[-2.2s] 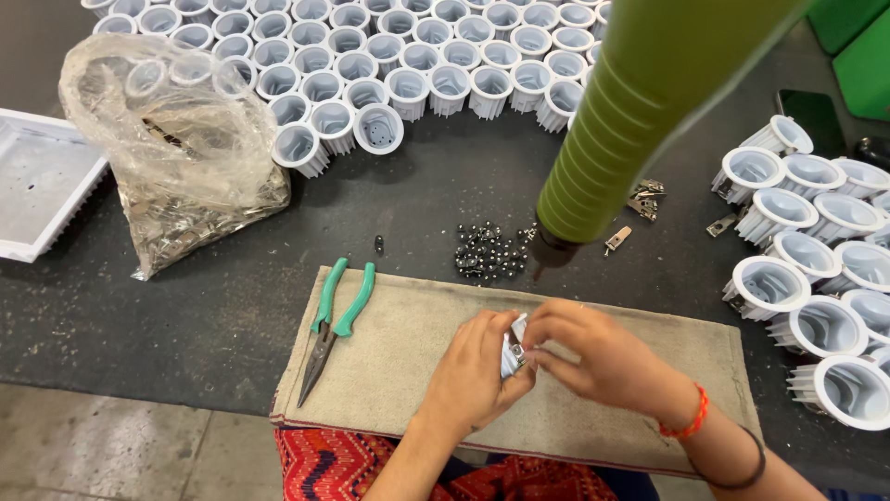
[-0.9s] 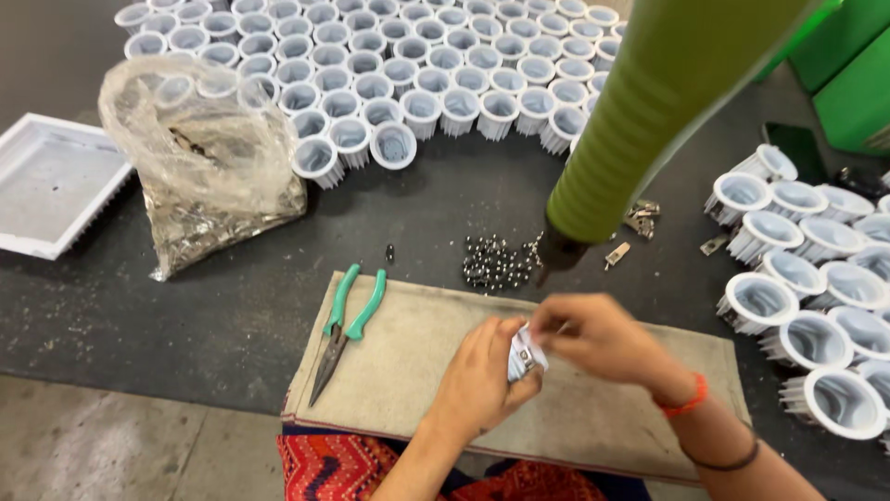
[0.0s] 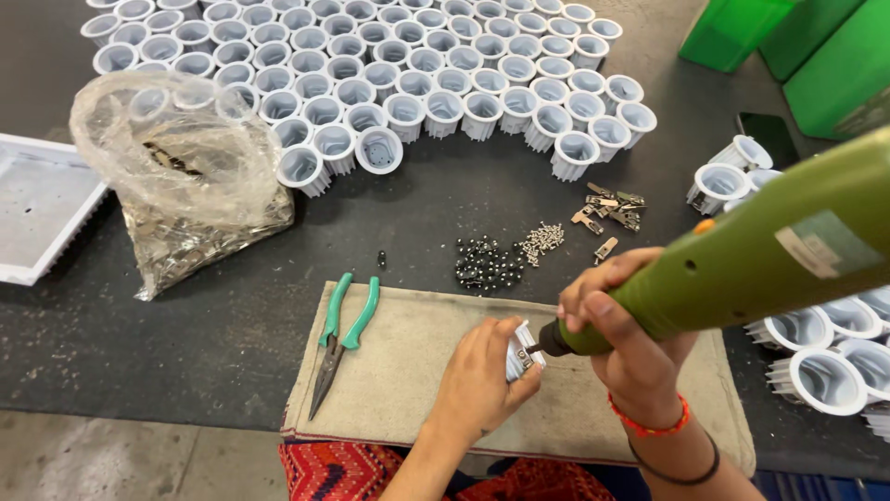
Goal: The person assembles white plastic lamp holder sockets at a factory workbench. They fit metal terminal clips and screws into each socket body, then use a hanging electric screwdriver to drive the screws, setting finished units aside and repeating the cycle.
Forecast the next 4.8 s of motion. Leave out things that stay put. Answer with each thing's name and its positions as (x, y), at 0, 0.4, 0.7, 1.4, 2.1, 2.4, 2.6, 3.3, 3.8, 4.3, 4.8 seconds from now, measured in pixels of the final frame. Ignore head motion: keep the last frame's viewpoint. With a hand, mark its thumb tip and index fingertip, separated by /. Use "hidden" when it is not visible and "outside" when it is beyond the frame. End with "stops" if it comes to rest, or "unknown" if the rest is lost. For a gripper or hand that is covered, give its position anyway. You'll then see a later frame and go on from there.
white plastic lamp socket: (521, 352) (521, 351) (523, 352) (526, 350) (525, 352) (528, 353) (533, 357) (533, 356) (525, 355) (506, 348) (499, 354)
green electric screwdriver: (744, 257) (726, 279) (711, 291) (716, 303) (695, 295) (683, 306) (661, 307) (600, 304) (662, 178) (572, 101) (572, 101)
metal terminal clip: (523, 355) (527, 357) (529, 357) (529, 354) (529, 355) (531, 358) (536, 363) (541, 369) (528, 355) (515, 344) (505, 351)
left hand: (537, 369)/(516, 319) (539, 371)/(517, 320) (541, 371)/(518, 321) (543, 370)/(519, 321) (543, 372)/(521, 321) (546, 375)/(523, 322) (550, 380)/(527, 327) (556, 383)/(533, 331) (540, 382)/(522, 312) (522, 370)/(507, 314) (522, 378)/(503, 317)
right hand: (596, 298)/(615, 272) (592, 310)/(610, 291) (595, 313)/(613, 294) (610, 318)/(627, 303) (599, 310)/(618, 293) (601, 323)/(619, 305) (605, 334)/(627, 314) (601, 350)/(623, 324) (575, 278)/(577, 240) (514, 360)/(524, 341) (515, 374)/(522, 361)

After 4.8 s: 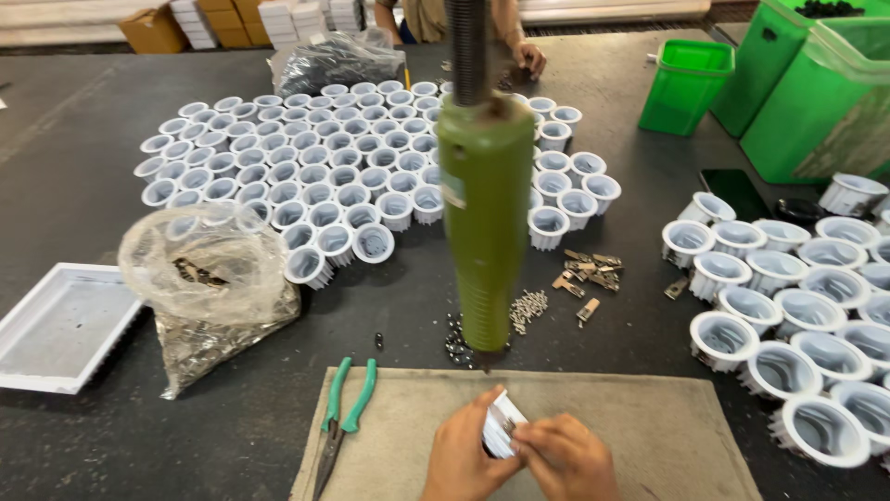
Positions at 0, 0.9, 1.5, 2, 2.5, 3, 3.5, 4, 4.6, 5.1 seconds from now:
metal terminal clip: (588, 310) (588, 310) (588, 310) (574, 311) (583, 315) (561, 387) (583, 397) stops
left hand: (525, 450)/(499, 387) (527, 456)/(494, 386) (528, 449)/(489, 404) (521, 454)/(490, 404) (520, 443)/(481, 388) (522, 441)/(482, 386) (527, 438)/(488, 382) (519, 441)/(480, 393) (512, 444)/(474, 391) (509, 445)/(473, 392)
right hand: (520, 446)/(524, 432) (507, 460)/(519, 413) (576, 393)/(573, 381) (578, 317)/(573, 308) (578, 322)/(587, 315) (579, 405)/(582, 396) (600, 411)/(600, 397) (604, 392)/(616, 354) (596, 393)/(599, 365) (601, 390)/(610, 359)

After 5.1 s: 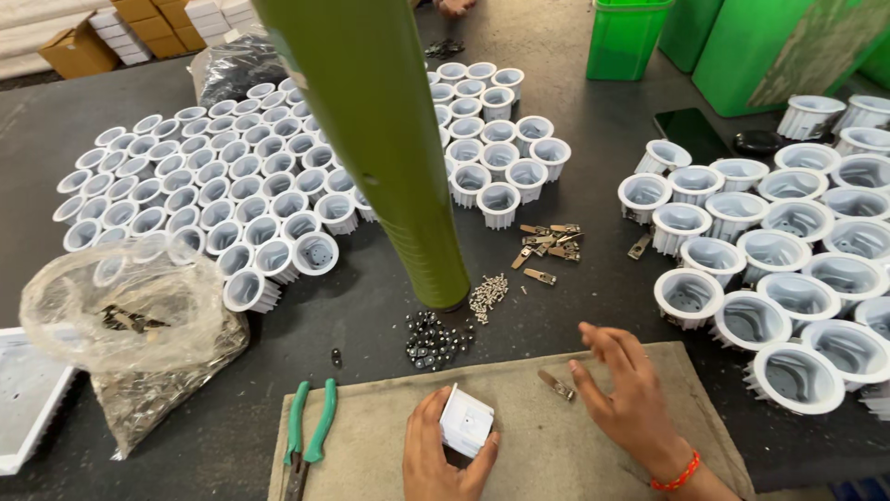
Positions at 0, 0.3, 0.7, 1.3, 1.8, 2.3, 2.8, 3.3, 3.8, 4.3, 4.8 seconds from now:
metal terminal clip: (558, 385) (557, 385) (560, 387) (507, 409) (471, 418) (471, 419) (471, 433) (473, 431) (471, 427) hidden hidden
left hand: (490, 439)/(445, 391) (489, 438)/(442, 390) (490, 439)/(443, 393) (501, 434)/(450, 380) (497, 435)/(452, 379) (486, 438)/(464, 383) (493, 431)/(470, 393) (494, 431)/(471, 385) (497, 432)/(473, 384) (496, 439)/(473, 378) (496, 434)/(468, 373)
right hand: (574, 368)/(580, 334) (558, 400)/(562, 382) (566, 409)/(564, 387) (518, 427)/(515, 397) (487, 433)/(484, 410) (477, 433)/(486, 422) (498, 325)/(486, 294) (519, 338)/(500, 299) (507, 417)/(500, 411) (498, 435)/(494, 430) (489, 418)/(496, 404)

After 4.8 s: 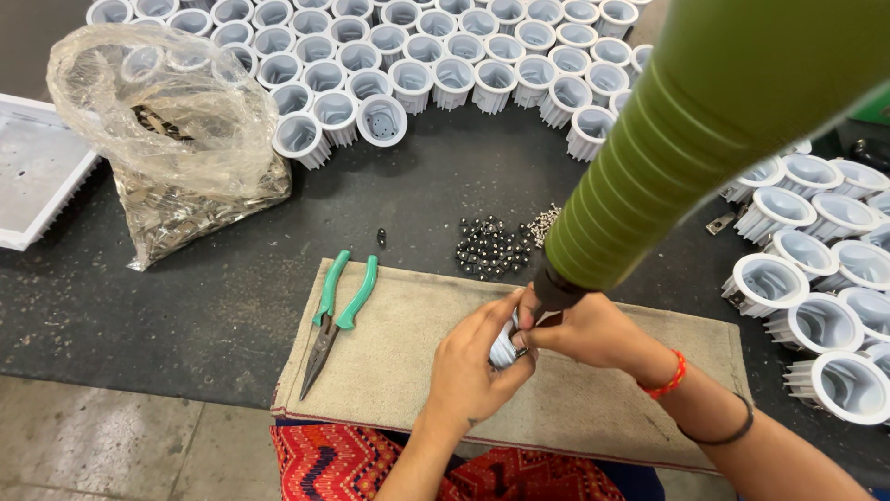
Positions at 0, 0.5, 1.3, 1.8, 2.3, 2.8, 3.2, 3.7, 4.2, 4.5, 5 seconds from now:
green electric screwdriver: (688, 118) (688, 118) (688, 118) (688, 118) (726, 190) (729, 285) (713, 289) (697, 285) (692, 281) (681, 278) (679, 279)
right hand: (519, 340)/(531, 329) (528, 346)/(525, 334) (529, 356)/(524, 344) (639, 248)/(643, 239) (625, 209)/(656, 171) (609, 297)/(643, 278) (600, 296)/(631, 280) (592, 294)/(621, 276) (592, 290)/(620, 272) stops

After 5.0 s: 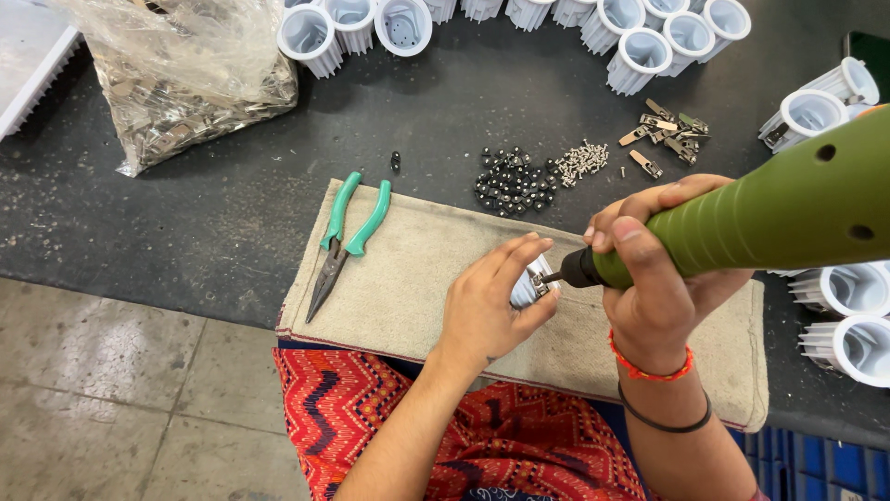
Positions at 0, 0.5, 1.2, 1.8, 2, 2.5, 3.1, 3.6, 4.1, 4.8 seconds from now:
green electric screwdriver: (762, 213) (759, 221) outside outside stops
right hand: (631, 222)/(670, 204) (625, 228)/(666, 209) (622, 249)/(675, 191) (541, 288)/(537, 275) (548, 297)/(537, 282) (557, 302)/(539, 281) (748, 221)/(736, 194) (570, 296)/(561, 278) (551, 301)/(544, 288) (545, 282)/(545, 274)

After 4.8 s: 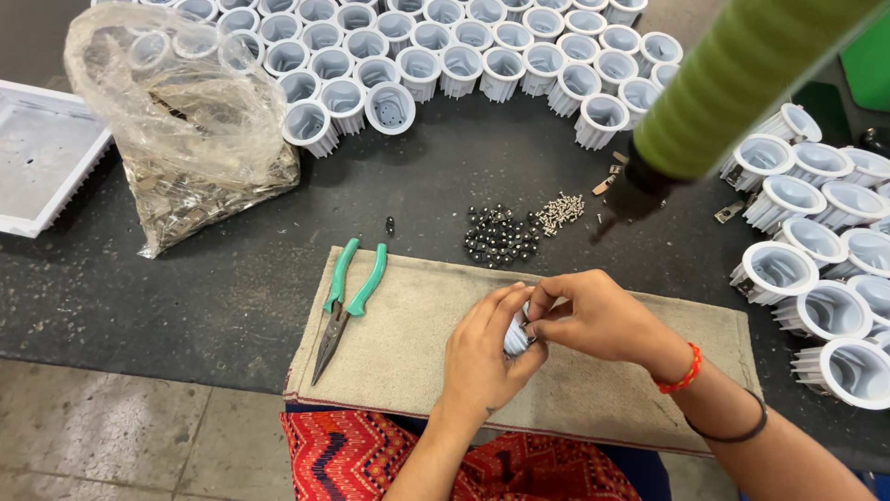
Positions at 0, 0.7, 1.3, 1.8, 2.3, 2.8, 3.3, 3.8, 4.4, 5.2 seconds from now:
right hand: (538, 327)/(538, 319) (537, 324)/(537, 319) (537, 325)/(537, 320) (535, 323)/(537, 319) (534, 326)/(541, 323) (534, 321)/(542, 319) (537, 311)/(538, 309) (734, 237)/(759, 191) (544, 345)/(536, 334) (527, 325)/(528, 315)

